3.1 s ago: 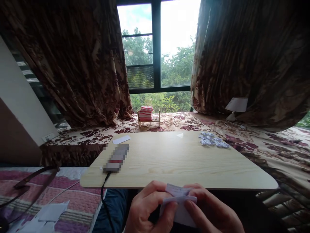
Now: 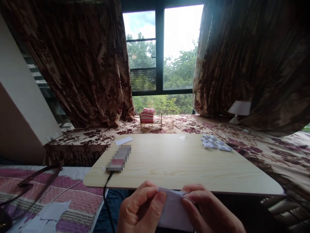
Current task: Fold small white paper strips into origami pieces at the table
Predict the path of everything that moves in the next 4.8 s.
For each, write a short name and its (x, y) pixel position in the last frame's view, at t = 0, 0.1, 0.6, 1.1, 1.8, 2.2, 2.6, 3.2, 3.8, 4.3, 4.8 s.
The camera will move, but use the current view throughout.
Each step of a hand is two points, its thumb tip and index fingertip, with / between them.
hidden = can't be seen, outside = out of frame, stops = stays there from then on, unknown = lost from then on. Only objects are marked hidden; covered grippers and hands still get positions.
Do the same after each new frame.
small white folded paper: hidden hidden (174, 205) (172, 205) (171, 199) (184, 192) (174, 195) (170, 180) (167, 177) (171, 174) (189, 174)

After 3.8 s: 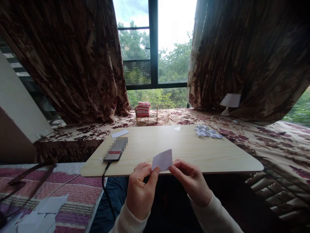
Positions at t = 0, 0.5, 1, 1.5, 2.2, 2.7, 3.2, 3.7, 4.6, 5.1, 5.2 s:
small white folded paper: (163, 161) (166, 157) (183, 156) (170, 158) (148, 157) (167, 168) (167, 168) (166, 171) (166, 174) (166, 173) (168, 170)
left hand: (149, 165)/(152, 171) (162, 163)/(165, 172) (141, 159)/(143, 165) (166, 166)/(165, 174) (147, 166)/(145, 173) (162, 176)/(161, 184) (165, 173)/(166, 178) (161, 162)/(162, 171) (162, 165)/(163, 176) (161, 165)/(163, 173) (163, 169)/(165, 176)
right hand: (178, 163)/(177, 169) (169, 164)/(168, 170) (185, 162)/(183, 164) (169, 169)/(164, 167) (197, 159)/(196, 162) (174, 162)/(172, 169) (171, 167)/(170, 169) (170, 170)/(169, 172) (166, 167)/(168, 173) (170, 166)/(170, 172) (171, 165)/(172, 172)

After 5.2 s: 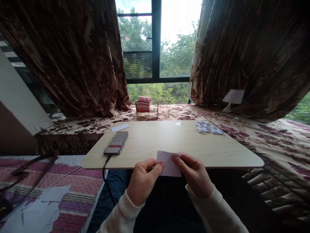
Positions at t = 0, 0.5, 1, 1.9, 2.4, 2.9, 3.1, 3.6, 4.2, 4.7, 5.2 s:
small white folded paper: (169, 164) (169, 171) (169, 171) (169, 171) (169, 170) (169, 169) (169, 169) (170, 165) (163, 160) (165, 157) (167, 158)
left hand: (164, 162)/(165, 169) (167, 165)/(171, 168) (166, 167)/(172, 170) (171, 173)/(175, 174) (170, 172)/(174, 172) (165, 169)/(175, 173) (166, 167)/(174, 173) (163, 163)/(169, 178) (159, 159)/(165, 167) (161, 157)/(168, 159) (163, 158)/(172, 165)
right hand: (172, 159)/(172, 165) (171, 167)/(166, 163) (175, 170)/(164, 170) (174, 172)/(165, 173) (174, 171)/(165, 174) (175, 170)/(166, 172) (174, 168)/(165, 168) (174, 160)/(173, 166) (185, 151)/(184, 157) (168, 151)/(168, 157) (170, 150)/(169, 156)

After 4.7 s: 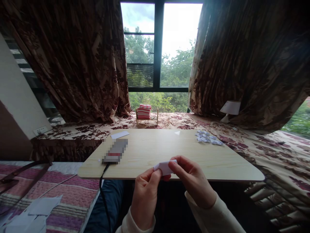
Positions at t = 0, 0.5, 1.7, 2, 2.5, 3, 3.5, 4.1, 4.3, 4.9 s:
small white folded paper: (166, 168) (168, 169) (168, 169) (167, 170) (170, 172) (169, 174) (170, 177) (170, 175) (170, 178) (168, 181)
left hand: (161, 168)/(168, 169) (163, 169)/(173, 176) (166, 170)/(173, 178) (167, 172)/(174, 177) (167, 168)/(169, 170) (167, 168)/(172, 170) (165, 172)/(167, 176) (163, 173)/(164, 179) (163, 176)/(162, 185) (160, 177)/(160, 189)
right hand: (169, 162)/(168, 168) (170, 161)/(170, 167) (171, 159)/(167, 169) (171, 161)/(168, 170) (170, 164)/(170, 174) (171, 165)/(171, 175) (172, 167)/(171, 176) (168, 171)/(167, 175) (166, 172)/(167, 177) (170, 182)/(165, 176)

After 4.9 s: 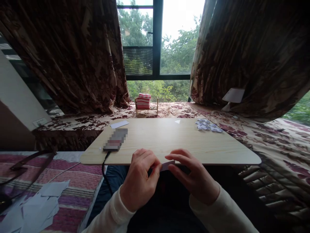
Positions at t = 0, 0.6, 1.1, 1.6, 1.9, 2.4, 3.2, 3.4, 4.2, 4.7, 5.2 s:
small white folded paper: (167, 166) (173, 166) (169, 167) (167, 168) (153, 158) (165, 166) (168, 162) (164, 163) (168, 165) (171, 165) (159, 162)
left hand: (159, 162)/(160, 172) (141, 154)/(143, 156) (163, 161)/(163, 168) (161, 163)/(162, 172) (150, 154)/(152, 164) (153, 159)/(154, 167) (165, 156)/(164, 169) (149, 155)/(150, 167) (164, 157)/(164, 165) (170, 158)/(171, 166) (154, 155)/(155, 163)
right hand: (170, 166)/(164, 161) (179, 161)/(179, 166) (169, 162)/(170, 167) (168, 161)/(169, 169) (187, 150)/(183, 153) (174, 157)/(174, 163) (170, 156)/(174, 171) (185, 156)/(188, 168) (171, 158)/(171, 163) (170, 158)/(170, 164) (178, 166)/(178, 156)

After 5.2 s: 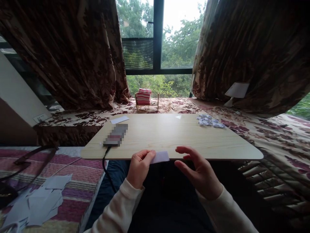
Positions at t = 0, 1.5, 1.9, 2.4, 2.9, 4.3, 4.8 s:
small white folded paper: (159, 157) (171, 162) stops
left hand: (155, 150)/(156, 158) (171, 161)/(172, 158) (173, 160)/(175, 156) (173, 160)/(178, 159) (172, 160)/(177, 157) (167, 158)/(169, 158) (169, 158)/(168, 152)
right hand: (179, 161)/(179, 151) (175, 155)/(171, 157) (177, 156)/(174, 148) (179, 159)/(175, 151) (177, 160)/(171, 152) (175, 162)/(173, 153) (180, 167)/(172, 158)

